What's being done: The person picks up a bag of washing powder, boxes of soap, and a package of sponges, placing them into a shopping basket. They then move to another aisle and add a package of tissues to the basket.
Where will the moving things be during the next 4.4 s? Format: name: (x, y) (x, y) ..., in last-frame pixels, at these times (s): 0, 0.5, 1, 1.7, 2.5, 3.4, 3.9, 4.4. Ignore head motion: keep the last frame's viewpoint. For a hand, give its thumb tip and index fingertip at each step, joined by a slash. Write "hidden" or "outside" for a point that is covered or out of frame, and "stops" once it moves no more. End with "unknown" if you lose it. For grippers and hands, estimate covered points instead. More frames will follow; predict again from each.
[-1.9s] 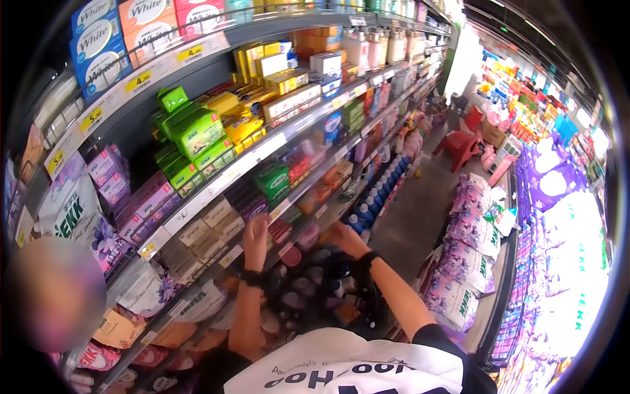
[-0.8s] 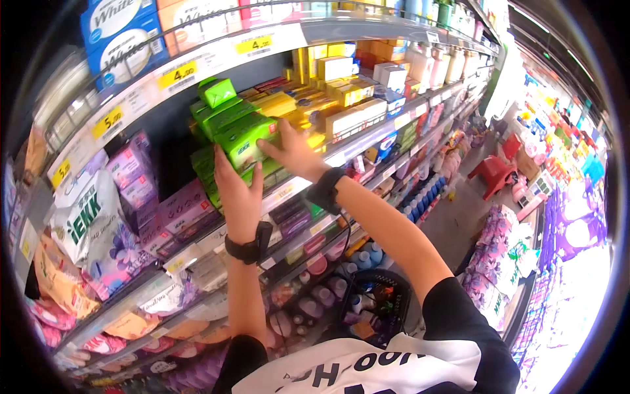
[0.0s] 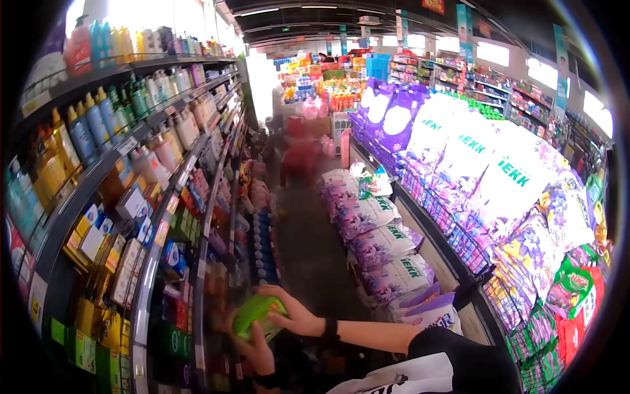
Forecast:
green soap package: (258, 315) (365, 372) (355, 375) (320, 350) stops
left hand: (253, 322)/(235, 312) (355, 358)/(355, 361) (340, 366)/(337, 370) outside (194, 324)/(191, 320) (153, 255)/(143, 249) (239, 296)/(224, 292) (288, 319)/(273, 318)
right hand: (269, 314)/(261, 292) (368, 355)/(371, 353) (355, 361)/(357, 356) (347, 354)/(346, 356) (253, 307)/(253, 306) (189, 244)/(189, 239) (266, 258)/(262, 255) (323, 297)/(319, 298)

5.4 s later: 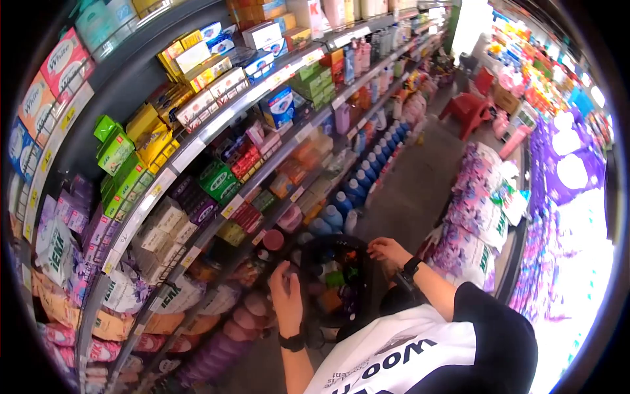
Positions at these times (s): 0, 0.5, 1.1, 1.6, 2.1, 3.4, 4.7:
blue and white soap box: (258, 65) (258, 65) (258, 65) (258, 65) (246, 64) (372, 272) (329, 264)
left hand: (295, 274)/(288, 263) (354, 202)/(341, 197) (341, 191)/(328, 185) (332, 205)/(319, 206) (343, 194)/(330, 197) (367, 276)/(367, 277) (266, 22)/(258, 29)
right hand: (375, 244)/(369, 244) (376, 168)/(371, 169) (330, 93)/(325, 79) (258, 66)/(251, 53) (258, 59)/(252, 49) (364, 259)/(364, 263) (293, 29)/(290, 16)

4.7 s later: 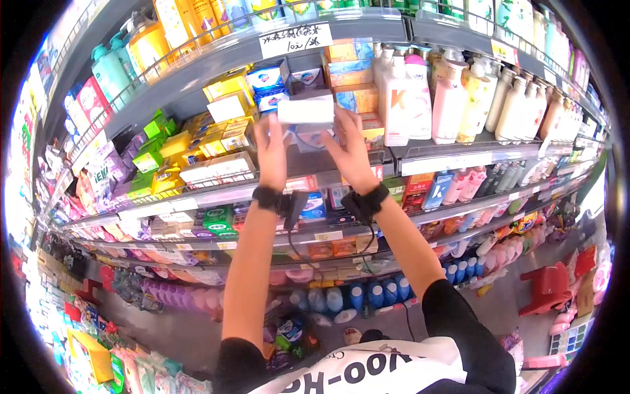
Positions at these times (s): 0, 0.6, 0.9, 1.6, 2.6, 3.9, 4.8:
white soap box: (306, 111) (292, 195) (285, 205) (298, 325) (274, 353) stops
left hand: (274, 116)/(280, 115) (263, 210)/(249, 182) (252, 233)/(253, 203) (272, 331)/(265, 324) (261, 387)/(259, 385) (307, 392)/(310, 391) (240, 391)/(243, 389)
right hand: (324, 133)/(336, 106) (314, 210)/(318, 181) (315, 228)/(309, 233) (291, 322)/(293, 312) (216, 378)/(209, 378) (301, 378)/(293, 378) (260, 382)/(258, 380)

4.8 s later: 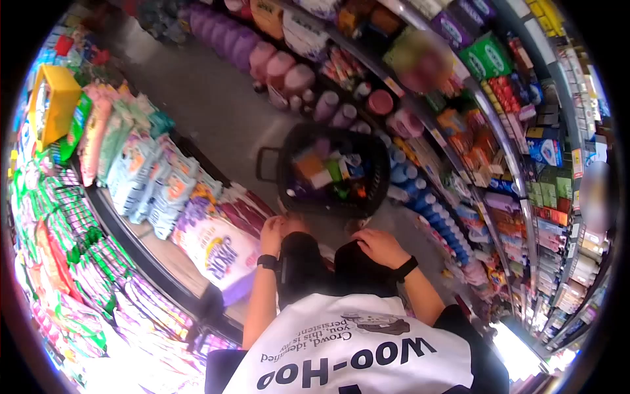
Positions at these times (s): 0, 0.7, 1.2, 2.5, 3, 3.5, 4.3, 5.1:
left hand: (278, 219)/(281, 216) (262, 86)/(267, 86) (313, 142)/(322, 146) outside (104, 8)/(108, 4) (61, 59)/(63, 58) (67, 37)/(68, 37) unknown
right hand: (362, 243)/(359, 236) (371, 224)/(373, 217) (279, 216)/(285, 211) (199, 9)/(204, 5) unknown

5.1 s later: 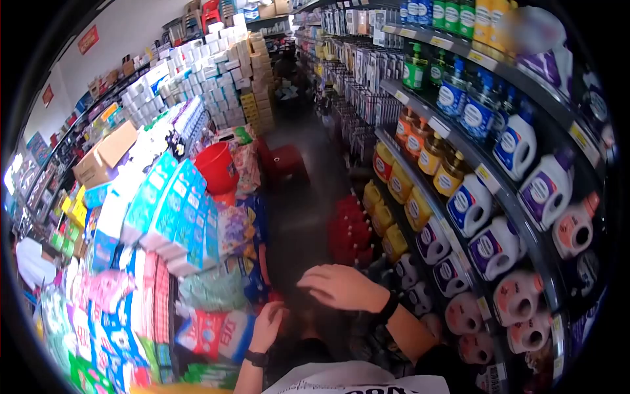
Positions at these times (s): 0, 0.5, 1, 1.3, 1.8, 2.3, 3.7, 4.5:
left hand: (280, 310)/(282, 303) (258, 203)/(259, 201) (265, 123)/(265, 122) (265, 115)/(265, 115) (263, 92)/(260, 92) (266, 80)/(264, 81) (256, 75)/(258, 74) (255, 77)/(259, 76)
right hand: (316, 291)/(307, 282) (371, 265)/(374, 266) (345, 173)/(345, 174) (310, 117)/(311, 118) (306, 88)/(309, 87) (294, 80)/(295, 80) (274, 79)/(275, 80) (268, 99)/(269, 101)

